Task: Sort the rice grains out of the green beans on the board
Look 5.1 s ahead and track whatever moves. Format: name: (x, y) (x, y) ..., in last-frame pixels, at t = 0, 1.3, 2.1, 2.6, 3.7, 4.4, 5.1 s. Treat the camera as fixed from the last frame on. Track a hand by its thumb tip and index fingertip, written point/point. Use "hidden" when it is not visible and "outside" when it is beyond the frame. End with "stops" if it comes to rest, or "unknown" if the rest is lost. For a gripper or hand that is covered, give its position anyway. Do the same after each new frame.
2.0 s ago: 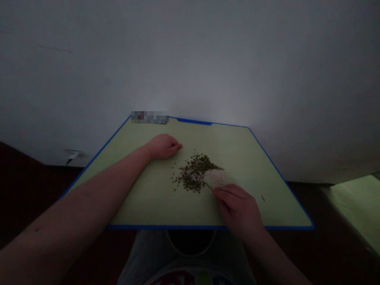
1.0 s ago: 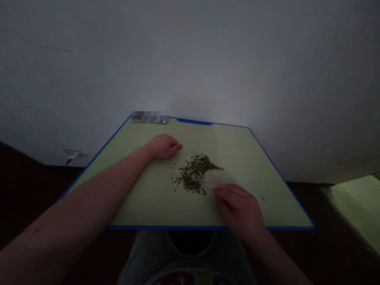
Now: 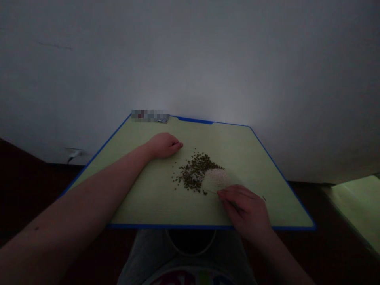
clear plastic protractor: (214, 192) (213, 203) (211, 197) (213, 199) (205, 211) (203, 214) (209, 196)
right hand: (225, 199)/(217, 197) (227, 207)/(216, 207) (225, 204)/(217, 202) (227, 205)/(218, 204) (216, 210)/(207, 200) (214, 224)/(204, 220) (221, 212)/(208, 205)

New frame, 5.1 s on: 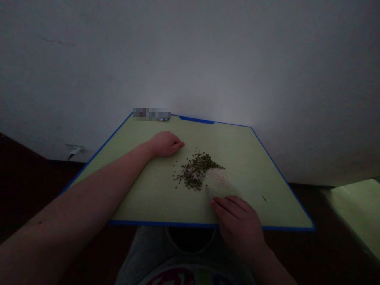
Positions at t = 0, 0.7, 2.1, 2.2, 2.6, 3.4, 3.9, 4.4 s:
clear plastic protractor: (210, 195) (210, 193) (212, 189) (216, 187) (212, 191) (210, 201) (208, 197) (215, 191)
right hand: (221, 212)/(209, 204) (220, 207)/(210, 200) (222, 200)/(212, 194) (225, 199)/(216, 192) (223, 200)/(214, 197) (221, 208)/(212, 205) (221, 205)/(210, 202) (225, 201)/(215, 196)

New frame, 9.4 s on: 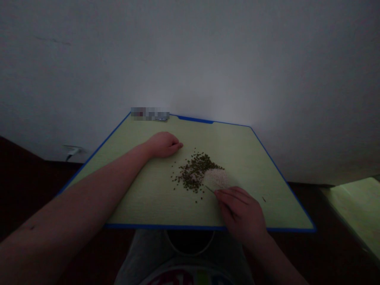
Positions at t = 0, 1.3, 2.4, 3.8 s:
clear plastic protractor: (211, 191) (209, 190) (206, 198) (199, 197)
right hand: (222, 201)/(213, 196) (220, 198)/(211, 196) (218, 204)/(209, 202) (208, 196)/(201, 187)

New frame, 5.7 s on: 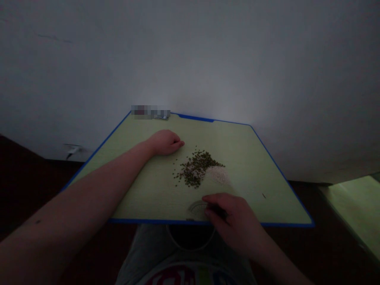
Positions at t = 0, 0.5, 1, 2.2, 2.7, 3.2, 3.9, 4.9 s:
clear plastic protractor: (198, 211) (187, 206) (192, 211) (187, 222) (210, 227) (217, 199) (213, 211) (223, 192)
right hand: (211, 211)/(202, 201) (197, 204)/(187, 197) (202, 212)/(192, 203) (201, 223)/(188, 229) (229, 229)/(222, 233) (231, 206)/(223, 194) (225, 209)/(215, 198) (233, 192)/(228, 182)

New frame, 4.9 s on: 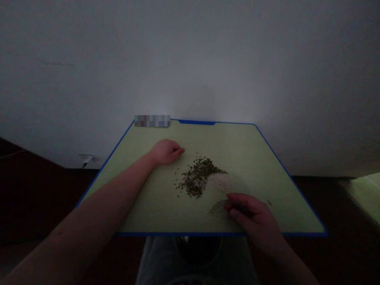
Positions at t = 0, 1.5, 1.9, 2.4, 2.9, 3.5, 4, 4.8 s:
clear plastic protractor: (221, 209) (202, 206) (209, 205) (208, 201) (210, 203) (208, 195) (206, 198) (206, 203)
right hand: (231, 210)/(226, 197) (213, 221)/(202, 216) (220, 221)/(209, 215) (218, 217)/(208, 211) (220, 216)/(209, 211) (216, 211)/(206, 205) (216, 212)/(205, 207) (220, 218)/(208, 213)

